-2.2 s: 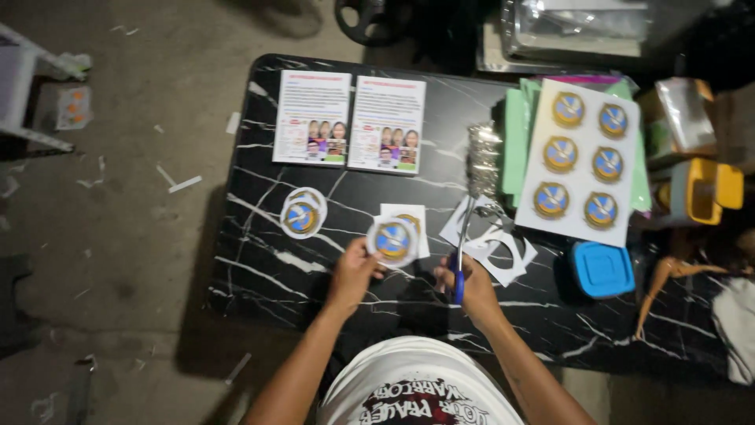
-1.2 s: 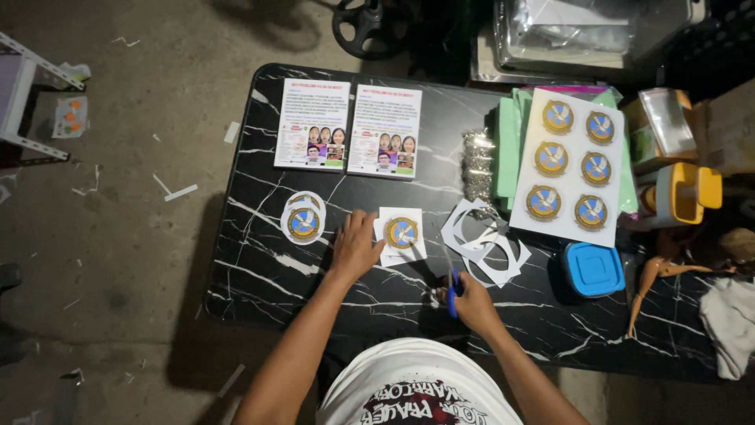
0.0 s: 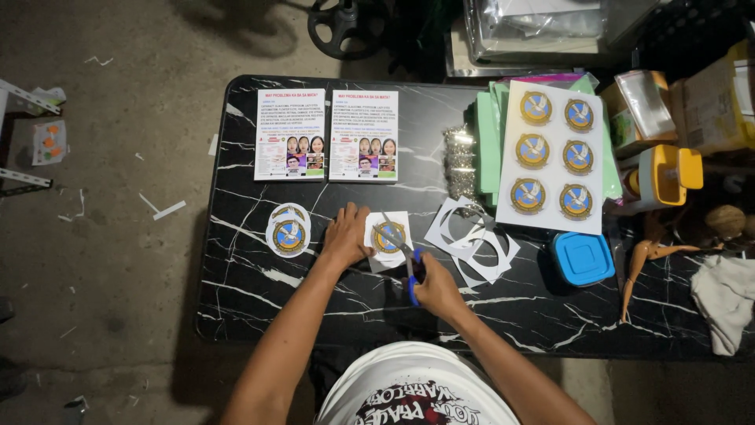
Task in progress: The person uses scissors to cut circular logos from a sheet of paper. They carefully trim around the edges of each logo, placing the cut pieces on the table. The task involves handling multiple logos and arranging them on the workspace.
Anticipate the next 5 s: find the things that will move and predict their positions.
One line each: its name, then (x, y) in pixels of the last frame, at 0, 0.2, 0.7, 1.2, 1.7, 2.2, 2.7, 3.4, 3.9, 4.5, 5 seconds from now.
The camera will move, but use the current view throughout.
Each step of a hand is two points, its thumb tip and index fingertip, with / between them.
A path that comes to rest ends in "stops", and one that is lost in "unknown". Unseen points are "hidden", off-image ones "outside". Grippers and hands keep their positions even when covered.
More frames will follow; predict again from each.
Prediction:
blue-handled scissors: (408, 256) (406, 259) (406, 258) (406, 258) (408, 256) (446, 243) (476, 253) (470, 263) (439, 316) (447, 322) (450, 322)
white paper with eagle logo: (388, 236) (388, 236) (388, 236) (387, 238) (388, 236) (400, 244) (424, 261) (389, 283) (384, 284) (391, 291) (397, 292)
left hand: (371, 252)/(366, 214) (371, 251)/(366, 215) (372, 240)/(361, 213) (371, 239)/(363, 217) (366, 231)/(356, 207) (358, 251)/(349, 225) (320, 273)/(318, 248) (402, 295)/(402, 274) (402, 296)/(397, 277) (411, 306)/(405, 281) (415, 311)/(413, 288)
right hand: (407, 279)/(417, 262) (406, 281)/(414, 261) (406, 281)/(413, 263) (406, 280)/(413, 264) (404, 279)/(413, 260) (423, 261)/(426, 259) (450, 273)/(448, 270) (440, 290)/(442, 275) (424, 376)/(425, 349) (430, 367)/(434, 359) (430, 372)/(428, 347)

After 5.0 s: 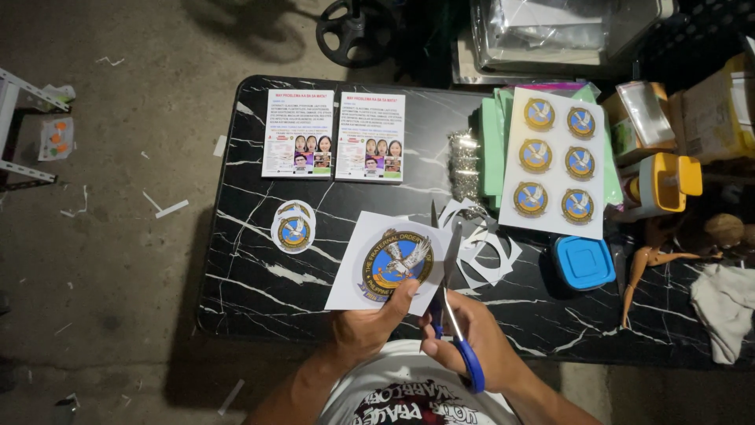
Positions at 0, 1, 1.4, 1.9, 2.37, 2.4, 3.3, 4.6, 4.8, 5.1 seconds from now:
blue-handled scissors: (445, 301) (452, 303) (457, 304) (465, 305) (455, 302) (456, 303) (465, 302) (475, 302) (443, 299) (435, 301)
left hand: (412, 289)/(410, 268) (408, 291)/(404, 263) (410, 295)/(406, 272) (408, 297)/(407, 270) (415, 288)/(411, 263) (416, 288)/(412, 264) (415, 292)/(416, 264) (409, 300)/(412, 272) (431, 331)/(404, 259) (414, 278)/(412, 274)
right hand: (425, 348)/(423, 326) (439, 343)/(446, 339) (447, 346)/(453, 342) (462, 348)/(470, 344) (439, 345)/(444, 337) (439, 345)/(445, 335) (458, 343)/(465, 338) (471, 344)/(479, 335) (427, 340)/(429, 334) (416, 342)/(415, 329)

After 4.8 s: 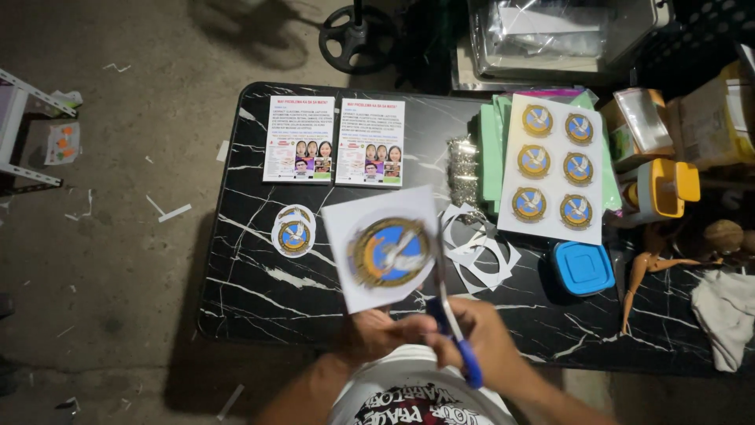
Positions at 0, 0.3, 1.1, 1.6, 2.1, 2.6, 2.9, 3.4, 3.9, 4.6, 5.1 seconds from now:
blue-handled scissors: (444, 301) (436, 303) (446, 305) (455, 306) (464, 306) (470, 306) (470, 304) (478, 303) (488, 304) (442, 308) (439, 302)
white paper with eagle logo: (388, 251) (391, 256) (396, 260) (394, 261) (393, 264) (399, 267) (404, 269) (404, 271) (405, 275) (385, 266) (388, 262)
left hand: (430, 333)/(404, 261) (415, 280)/(412, 276) (418, 283)/(417, 267) (415, 284)/(413, 262) (415, 291)/(415, 270) (415, 299)/(415, 275) (420, 302)/(421, 281) (418, 303)/(418, 277) (414, 306)/(414, 279) (419, 316)/(416, 280) (410, 280)/(406, 261)
right hand: (428, 342)/(429, 336) (416, 344)/(416, 330) (432, 342)/(435, 337) (441, 344)/(448, 339) (462, 347)/(465, 344) (460, 347)/(470, 341) (459, 347)/(467, 334) (480, 350)/(484, 337) (490, 343)/(502, 337) (430, 355)/(437, 350) (422, 347)/(425, 331)

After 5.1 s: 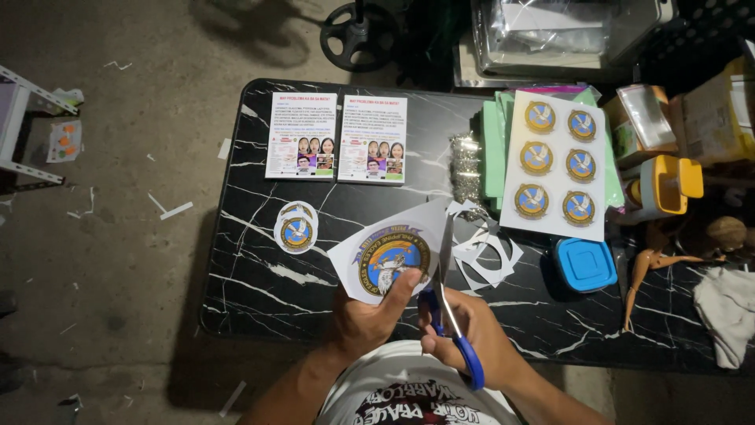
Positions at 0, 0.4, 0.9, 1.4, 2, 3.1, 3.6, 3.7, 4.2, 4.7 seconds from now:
blue-handled scissors: (441, 299) (446, 301) (454, 304) (463, 305) (470, 305) (487, 301) (499, 301) (500, 301) (472, 300) (447, 301)
white paper with eagle logo: (390, 259) (391, 260) (390, 259) (394, 263) (405, 271) (405, 276) (406, 280) (406, 281) (404, 258) (397, 263)
left hand: (412, 276)/(409, 258) (415, 276)/(409, 254) (411, 279)/(407, 257) (411, 284)/(409, 263) (419, 295)/(415, 265) (419, 302)/(421, 273) (420, 307)/(420, 270) (421, 308)/(423, 274) (428, 311)/(428, 274) (417, 279)/(416, 262)
right hand: (424, 343)/(427, 328) (430, 340)/(431, 332) (441, 341)/(449, 336) (462, 347)/(466, 340) (461, 348)/(471, 337) (496, 349)/(507, 332) (510, 347)/(522, 335) (512, 347)/(523, 336) (471, 348)/(476, 336) (430, 342)/(433, 330)

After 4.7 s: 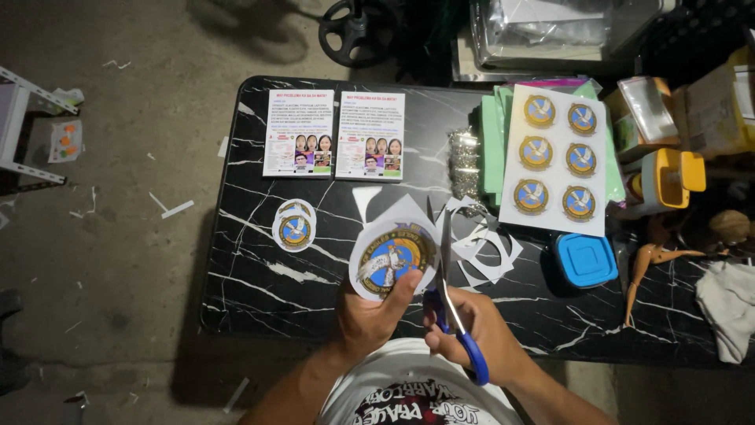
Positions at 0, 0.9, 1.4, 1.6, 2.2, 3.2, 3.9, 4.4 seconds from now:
blue-handled scissors: (445, 297) (456, 296) (463, 300) (466, 300) (474, 299) (490, 298) (494, 299) (447, 298)
white paper with eagle logo: (394, 260) (394, 260) (393, 262) (394, 265) (404, 273) (403, 275) (405, 275) (393, 259)
left hand: (414, 276)/(413, 259) (414, 281)/(410, 257) (412, 285)/(410, 262) (412, 288)/(412, 267) (416, 300)/(420, 278) (417, 306)/(419, 291) (415, 312)/(418, 295) (411, 278)/(412, 264)
right hand: (428, 339)/(431, 327) (446, 337)/(454, 333) (457, 342)/(465, 335) (463, 345)/(471, 336) (467, 341)/(473, 331) (493, 343)/(508, 330) (498, 346)/(512, 334) (430, 341)/(436, 334)

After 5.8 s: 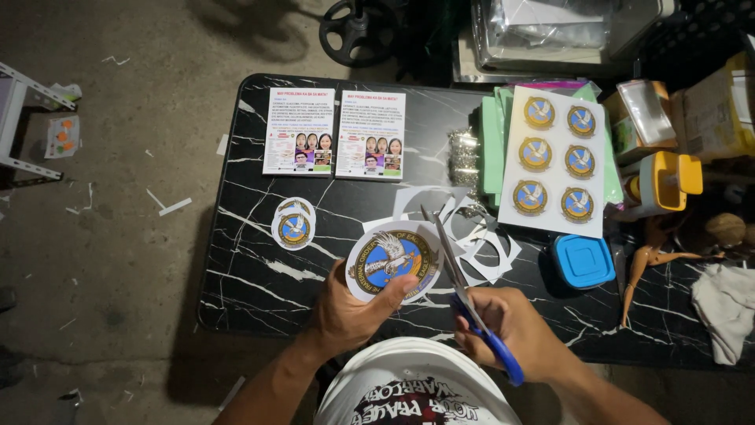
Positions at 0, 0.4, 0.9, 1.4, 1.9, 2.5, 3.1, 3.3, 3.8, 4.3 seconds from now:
blue-handled scissors: (465, 300) (472, 301) (474, 300) (483, 300) (490, 302) (503, 302) (508, 285) (503, 280) (483, 276) (456, 255)
white paper with eagle logo: (393, 261) (394, 264) (408, 269) (410, 270) (411, 272) (417, 271) (436, 245) (439, 239) (432, 246) (413, 255)
left hand: (410, 285)/(410, 273) (408, 289)/(410, 274) (420, 295)/(420, 282) (420, 296)/(419, 283) (420, 299)/(418, 284) (426, 300)/(428, 280) (442, 268)/(443, 254) (445, 257)/(442, 250) (436, 257)/(434, 254) (401, 263)/(402, 254)
right hand: (460, 342)/(469, 334) (471, 344)/(480, 336) (464, 338)/(471, 330) (480, 344)/(489, 334) (495, 342)/(506, 336) (515, 348)/(526, 337) (515, 324)/(523, 321) (507, 312)/(512, 310) (476, 296)/(478, 302) (431, 269)/(433, 270)

